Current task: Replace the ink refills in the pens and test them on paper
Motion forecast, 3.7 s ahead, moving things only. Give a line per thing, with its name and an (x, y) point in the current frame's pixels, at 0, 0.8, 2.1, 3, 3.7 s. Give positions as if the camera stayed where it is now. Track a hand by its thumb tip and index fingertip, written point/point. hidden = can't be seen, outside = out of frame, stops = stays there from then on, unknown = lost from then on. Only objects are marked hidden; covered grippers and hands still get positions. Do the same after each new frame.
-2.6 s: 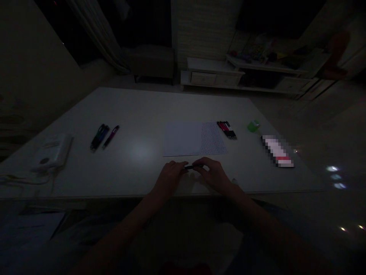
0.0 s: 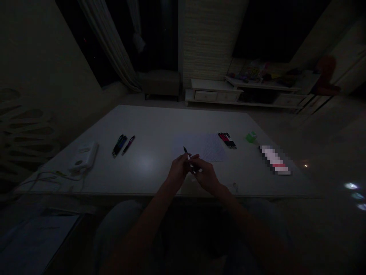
black pen: (190, 160) (215, 158) (206, 153) (206, 150) (238, 141)
left hand: (187, 152)/(192, 156) (186, 171)/(188, 164) (190, 176)/(192, 166) stops
right hand: (192, 167)/(189, 161) (224, 145)/(223, 153) (198, 152)/(196, 154) (200, 150)/(199, 150) (236, 142)/(242, 137)

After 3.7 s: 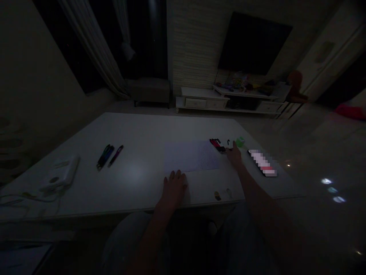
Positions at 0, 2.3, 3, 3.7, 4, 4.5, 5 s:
green pen: (102, 155) (110, 145) (187, 146) (182, 163) (182, 163) (179, 165) (180, 167)
left hand: (184, 186)/(185, 176) (108, 156)/(108, 159) (190, 161)/(190, 165) (188, 166)/(188, 165) (186, 167)/(185, 165) (182, 168)/(182, 167) (182, 170)/(183, 169)

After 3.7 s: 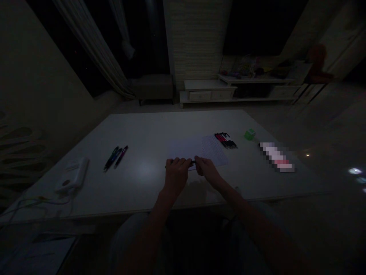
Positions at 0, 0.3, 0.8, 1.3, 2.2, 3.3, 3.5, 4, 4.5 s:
green pen: (184, 162) (184, 162) (181, 164) (182, 166) (182, 171) (180, 175) (175, 176) (177, 181) (177, 182)
left hand: (191, 165)/(192, 163) (189, 166)/(189, 163) (186, 167)/(186, 166) (186, 169)/(187, 168) (187, 173)/(188, 170) (184, 177)/(186, 176) (179, 177)/(181, 176) (180, 181)/(182, 180) (180, 183)/(182, 182)
right hand: (195, 156)/(200, 169) (193, 159)/(196, 168) (190, 162)/(191, 169) (191, 164)/(193, 170) (191, 166)/(193, 172) (194, 174)/(195, 172) (201, 173)/(201, 170) (195, 175)/(195, 172) (205, 173)/(205, 174)

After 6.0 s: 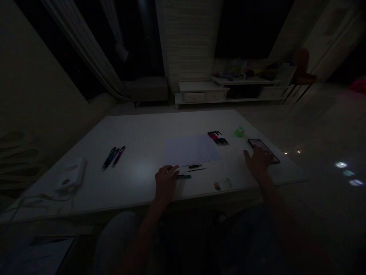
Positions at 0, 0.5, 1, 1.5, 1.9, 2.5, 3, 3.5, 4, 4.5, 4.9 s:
green pen: (183, 176) (183, 176) (183, 177) (177, 173) (180, 175) (183, 177) (174, 172) (175, 173) (178, 175) (178, 176) (180, 177)
thin ink refill: (197, 170) (197, 170) (195, 171) (192, 168) (190, 173) (189, 172) (180, 166) (183, 167) (186, 170) stops
left hand: (177, 172)/(179, 166) (174, 170)/(176, 168) (188, 179)/(189, 176) (178, 173)/(182, 170) (184, 176)/(188, 173) (186, 178)/(190, 175) (177, 172)/(179, 172) (179, 173)/(180, 173) (180, 175)/(182, 176) (180, 178)/(183, 177) (183, 181)/(186, 180)
right hand: (245, 152)/(253, 146) (249, 151)/(256, 146) (203, 168)/(203, 162) (201, 167)/(200, 168) (198, 171)/(196, 172) (191, 171)/(190, 168) (196, 168)/(195, 166) (196, 168)/(195, 168) (191, 170)/(189, 170) (191, 172)/(190, 172) (188, 178)/(184, 172)

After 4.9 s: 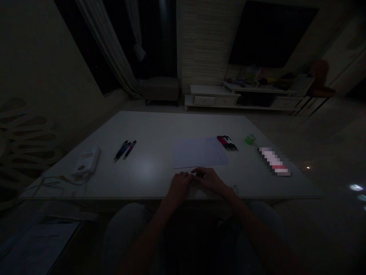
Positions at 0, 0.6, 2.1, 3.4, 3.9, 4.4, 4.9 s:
green pen: (188, 176) (184, 174) (191, 173) (191, 172) (179, 167) (219, 156) (213, 150)
left hand: (190, 181)/(193, 180) (186, 175)/(188, 176) (191, 177)/(192, 173) (191, 176)/(193, 173) (178, 161)/(180, 162) (196, 177)/(199, 177) (192, 177)/(195, 171)
right hand: (196, 178)/(193, 172) (205, 170)/(204, 169) (196, 169)/(199, 178) (195, 170)/(200, 179) (193, 181)/(190, 167) (221, 146)/(220, 147) (219, 136)/(220, 146)

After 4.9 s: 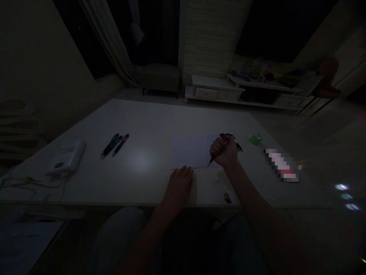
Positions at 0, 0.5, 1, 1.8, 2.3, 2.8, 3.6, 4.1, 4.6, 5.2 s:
green pen: (217, 151) (218, 155) (208, 156) (206, 157) (229, 145) (253, 141) (238, 143) stops
green pen: (109, 146) (109, 146) (109, 146) (109, 146) (109, 146) (109, 146) (109, 146) (107, 147) (150, 127) (194, 160)
left hand: (190, 180)/(195, 173) (190, 182)/(194, 175) (190, 181)/(195, 175) (190, 182)/(194, 175) (189, 181)/(193, 174) (188, 181)/(193, 174) (118, 147)/(118, 145) (105, 153)/(102, 158) (150, 142)/(152, 149) (195, 158)/(197, 151)
right hand: (225, 135)/(226, 147) (221, 138)/(217, 145) (197, 153)/(196, 158) (197, 159)/(197, 163) (222, 149)/(227, 137) (246, 146)/(254, 137) (248, 148)/(249, 143) unknown

